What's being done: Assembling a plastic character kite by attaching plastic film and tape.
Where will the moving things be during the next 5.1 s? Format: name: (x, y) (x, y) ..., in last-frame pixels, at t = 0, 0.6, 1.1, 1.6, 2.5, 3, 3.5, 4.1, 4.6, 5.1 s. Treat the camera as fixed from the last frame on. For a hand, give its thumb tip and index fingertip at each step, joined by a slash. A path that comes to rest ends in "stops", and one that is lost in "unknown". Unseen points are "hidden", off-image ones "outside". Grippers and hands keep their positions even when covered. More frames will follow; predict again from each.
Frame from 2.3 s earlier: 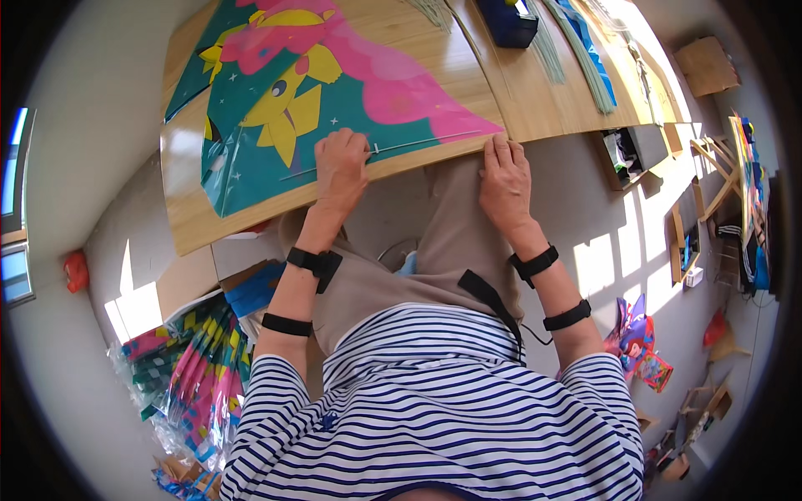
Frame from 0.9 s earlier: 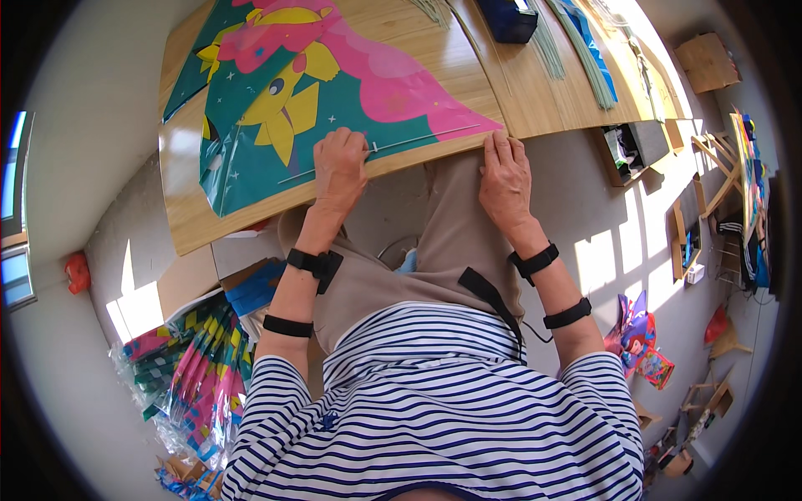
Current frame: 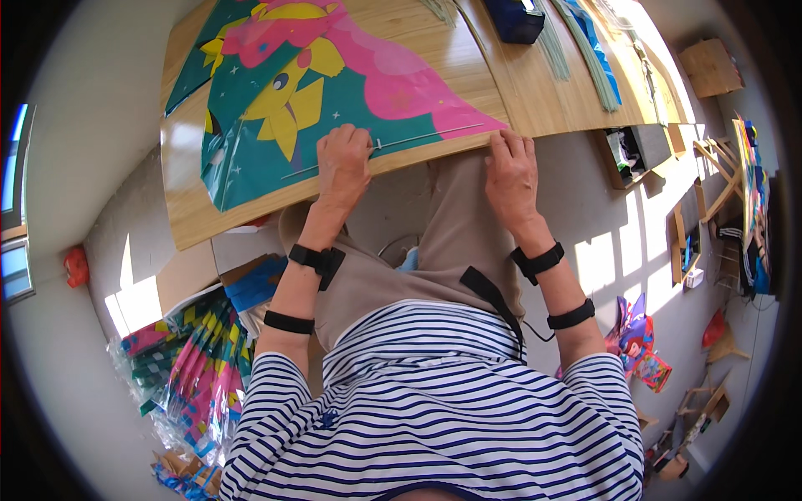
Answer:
left hand: (368, 148)/(367, 146) (361, 146)/(358, 143) (362, 146)/(361, 142) (370, 140)/(371, 137) (357, 144)/(359, 135) (362, 145)/(365, 134) (363, 145)/(364, 135) (361, 148)/(363, 140) (360, 147)/(363, 138) (376, 185)/(372, 180)
right hand: (494, 160)/(495, 135) (443, 122)/(447, 118) (440, 121)/(446, 116) (441, 121)/(446, 115) (440, 120)/(444, 115) (439, 120)/(445, 116) (439, 120)/(444, 116) (442, 115)/(445, 114) (501, 112)/(502, 112) (469, 69)/(472, 70)

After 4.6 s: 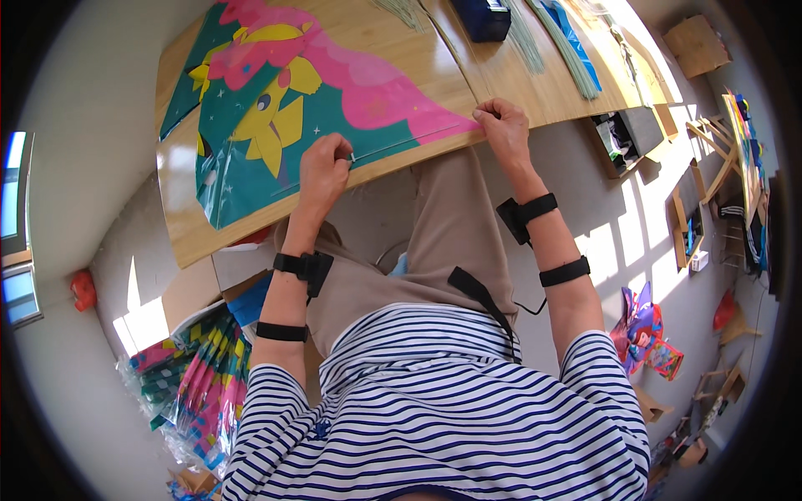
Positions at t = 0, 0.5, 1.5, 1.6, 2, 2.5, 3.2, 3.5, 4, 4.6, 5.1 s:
thin kite rod with white connector: hidden hidden hidden outside (297, 49) (282, 123) (302, 141) (322, 134) (335, 126) (340, 133) (359, 154)
left hand: (341, 161)/(344, 151) (357, 195)/(353, 191) (354, 206)/(350, 201) (349, 198)/(346, 194) (285, 118)/(292, 104) (269, 121)/(278, 114) (293, 134)/(302, 135) (303, 126)/(313, 127) (326, 122)/(335, 125) (328, 127)/(333, 129) (349, 147)/(354, 150)
right hand: (477, 113)/(478, 113) (442, 74)/(446, 75) (387, 18)/(390, 20) (389, 15)/(391, 20) (436, 121)/(440, 131) (468, 222)/(472, 228) (454, 252)/(457, 255) (453, 244)/(454, 248) (459, 238)/(460, 247) (470, 196)/(463, 200) (493, 4)/(498, 9)

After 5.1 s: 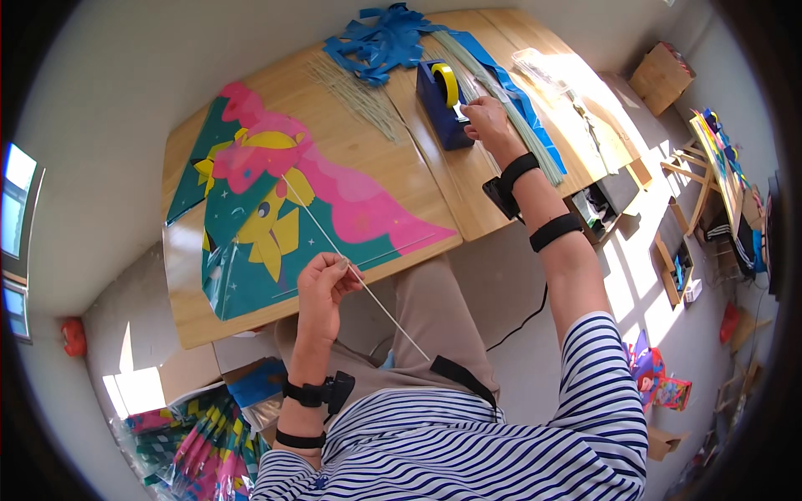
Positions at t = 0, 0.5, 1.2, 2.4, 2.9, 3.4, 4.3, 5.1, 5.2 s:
thin kite rod with white connector: (350, 267) (350, 268) (449, 241) (503, 241) (410, 178) (360, 140) (388, 156) stops
long strip of clear tape: (460, 113) (462, 116) (529, 223) (515, 227) (508, 225) (503, 237) (505, 244) (501, 247) (501, 248)
left hand: (341, 261)/(345, 264) (341, 264)/(346, 266) (440, 231)/(444, 234) (495, 225)/(496, 229) (402, 165)/(405, 170) (353, 135)/(354, 139) (451, 128)/(452, 133) (458, 134)/(456, 137) (460, 138)/(458, 141)
right hand: (463, 107)/(467, 111) (460, 109)/(465, 112) (571, 309)/(566, 312) (550, 337)/(546, 339) (548, 339)/(545, 342) (543, 341)/(541, 344) (536, 337)/(536, 340) (529, 340)/(528, 341) (529, 342)/(528, 343)

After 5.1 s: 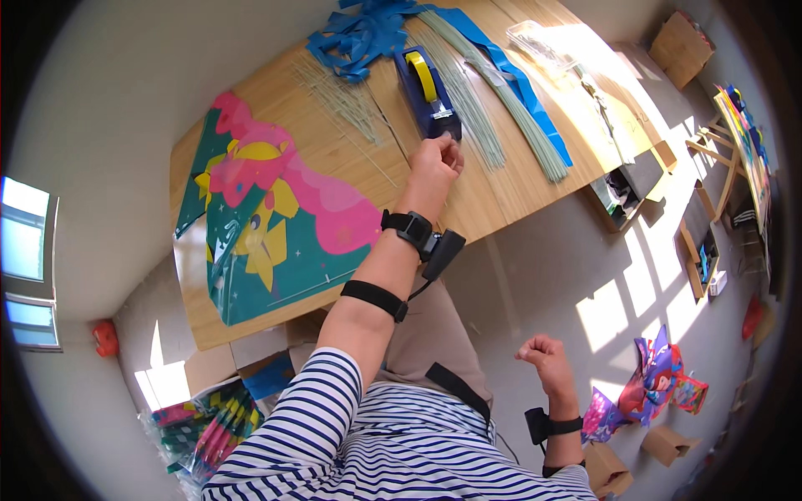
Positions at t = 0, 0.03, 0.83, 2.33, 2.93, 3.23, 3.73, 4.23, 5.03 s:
long strip of clear tape: (494, 253) (494, 254) (409, 303) (288, 337) (314, 303) (316, 293) (319, 290) (337, 275) (343, 271)
left hand: (446, 128)/(445, 131) (448, 132)/(446, 136) (268, 215)/(267, 213) (203, 343)/(198, 341) (226, 326)/(219, 318) (228, 323)/(220, 316) (234, 319)/(227, 314) (258, 303)/(250, 300) (260, 301)/(253, 300)
right hand: (524, 351)/(523, 352) (525, 353)/(523, 353) (502, 353)/(506, 351) (451, 318)/(446, 309) (437, 254)/(433, 251) (439, 238)/(438, 238) (443, 235)/(437, 223) (450, 225)/(448, 215) (446, 219)/(445, 210)

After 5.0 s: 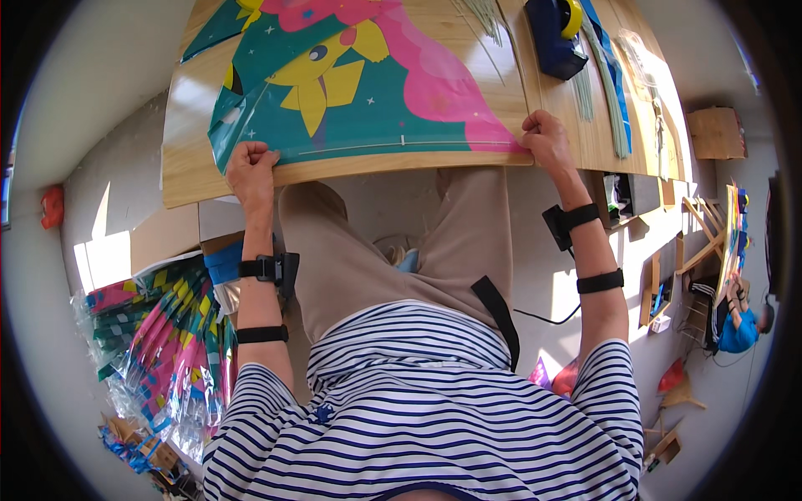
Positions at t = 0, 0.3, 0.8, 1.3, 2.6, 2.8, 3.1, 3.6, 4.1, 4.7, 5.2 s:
left hand: (274, 152)/(265, 149) (276, 153)/(267, 149) (278, 154)/(268, 149) (280, 155)/(270, 150) (283, 156)/(268, 147) (282, 157)/(268, 147) (282, 157)/(268, 147) (279, 156)/(268, 147) (280, 156)/(268, 147) (274, 155)/(265, 149) (386, 128)/(382, 121)

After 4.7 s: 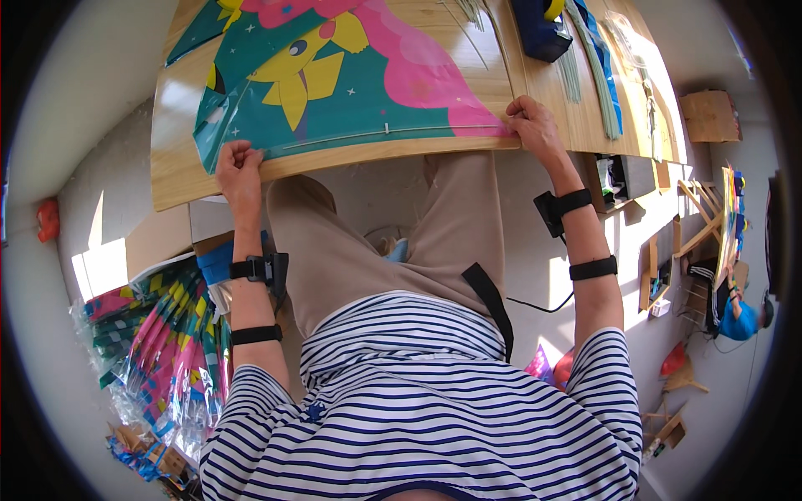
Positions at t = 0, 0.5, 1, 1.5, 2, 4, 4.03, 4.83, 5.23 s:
left hand: (258, 152)/(249, 146) (367, 118)/(363, 111) (482, 121)/(487, 116) (484, 124)/(492, 120) stops

